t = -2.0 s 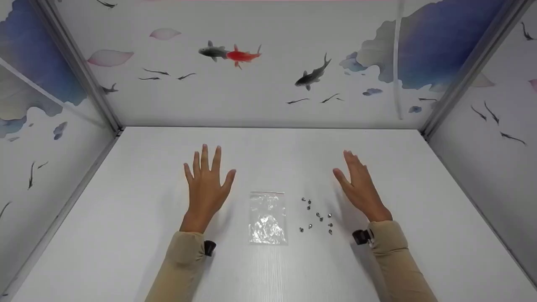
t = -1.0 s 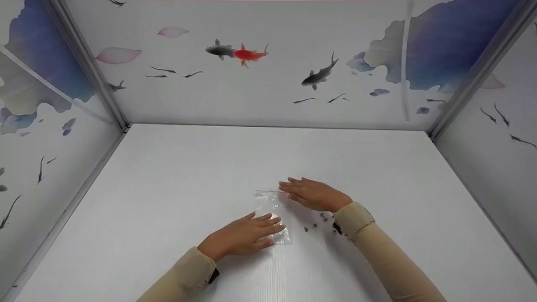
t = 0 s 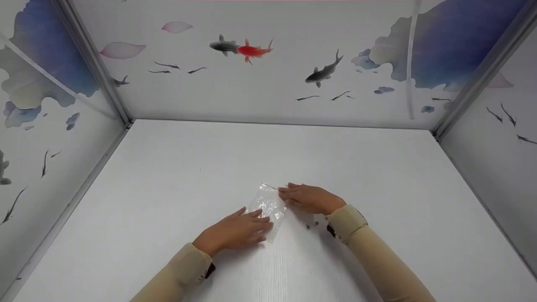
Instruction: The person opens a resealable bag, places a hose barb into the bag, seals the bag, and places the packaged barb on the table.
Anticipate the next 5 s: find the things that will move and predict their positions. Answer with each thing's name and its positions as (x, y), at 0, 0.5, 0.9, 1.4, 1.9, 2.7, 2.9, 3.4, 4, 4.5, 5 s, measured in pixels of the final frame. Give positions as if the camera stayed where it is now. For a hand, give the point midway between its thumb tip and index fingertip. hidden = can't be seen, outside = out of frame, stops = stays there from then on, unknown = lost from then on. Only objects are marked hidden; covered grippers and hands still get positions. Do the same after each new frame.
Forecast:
clear resealable plastic bag: (268, 210) (264, 201) (263, 198) (265, 197) (267, 197) (262, 194) stops
left hand: (273, 230) (266, 222) (262, 213) (261, 209) (271, 204) (289, 200) stops
right hand: (286, 197) (292, 201) (293, 206) (293, 211) (299, 198) (297, 191) (295, 192) (293, 194) (288, 191) stops

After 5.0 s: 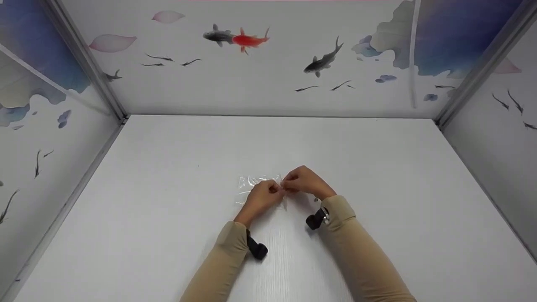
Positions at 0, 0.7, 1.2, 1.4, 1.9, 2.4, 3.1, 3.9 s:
clear resealable plastic bag: (261, 189) (261, 188) (262, 187) (263, 187) (280, 188) (280, 188) (278, 192) (280, 195)
left hand: (286, 193) (284, 194) (284, 191) (285, 187) (282, 184) (278, 184) (273, 191) (281, 182)
right hand: (286, 186) (289, 187) (290, 184) (290, 182) (293, 180) (297, 181) (298, 188) (297, 187)

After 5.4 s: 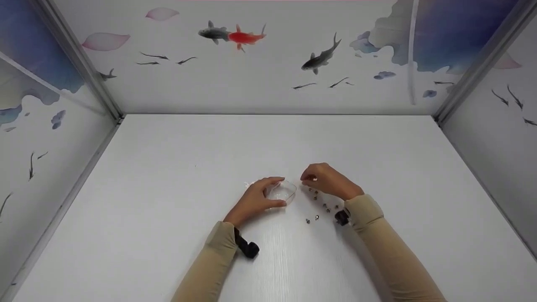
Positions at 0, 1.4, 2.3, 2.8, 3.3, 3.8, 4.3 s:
small metal hose barb: (310, 190) (310, 190) (308, 187) (303, 182) (295, 183) (288, 185) (280, 194)
right hand: (305, 184) (313, 192) (312, 188) (308, 184) (299, 185) (293, 186) (293, 187)

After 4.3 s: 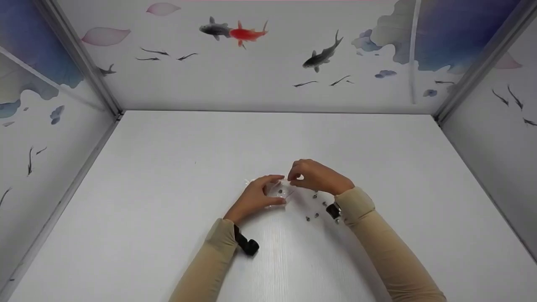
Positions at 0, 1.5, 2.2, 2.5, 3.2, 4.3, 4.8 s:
small metal hose barb: (316, 191) (316, 191) (316, 191) (316, 191) (311, 187) (297, 182) (290, 184)
right hand: (294, 184) (319, 192) (319, 193) (317, 192) (315, 189) (301, 184) (293, 185)

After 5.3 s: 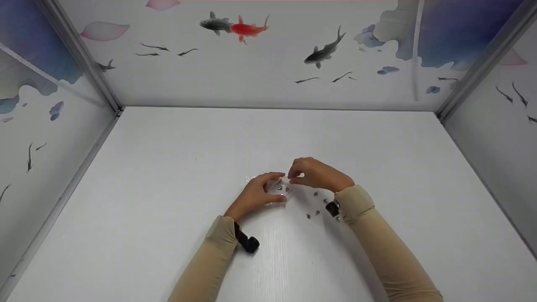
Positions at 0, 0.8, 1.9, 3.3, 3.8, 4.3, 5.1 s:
small metal hose barb: (315, 194) (315, 194) (316, 194) (307, 187) (303, 183) (296, 182) (282, 193)
right hand: (293, 182) (306, 186) (318, 196) (312, 189) (307, 185) (299, 184) (295, 184)

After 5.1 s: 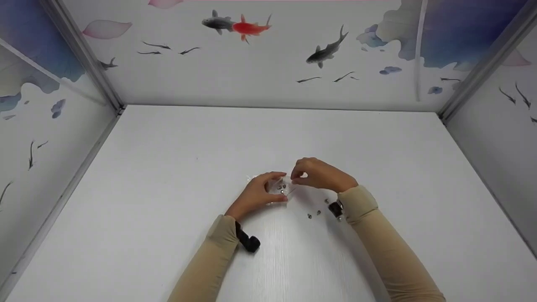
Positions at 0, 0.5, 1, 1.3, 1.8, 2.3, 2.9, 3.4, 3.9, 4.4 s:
small metal hose barb: (326, 200) (326, 200) (326, 200) (326, 200) (326, 201) (326, 200) (323, 196) (315, 186) (304, 181) (295, 181)
right hand: (296, 183) (303, 184) (318, 192) (324, 196) (329, 203) (329, 201) (327, 197) (319, 188) (308, 183) (299, 183)

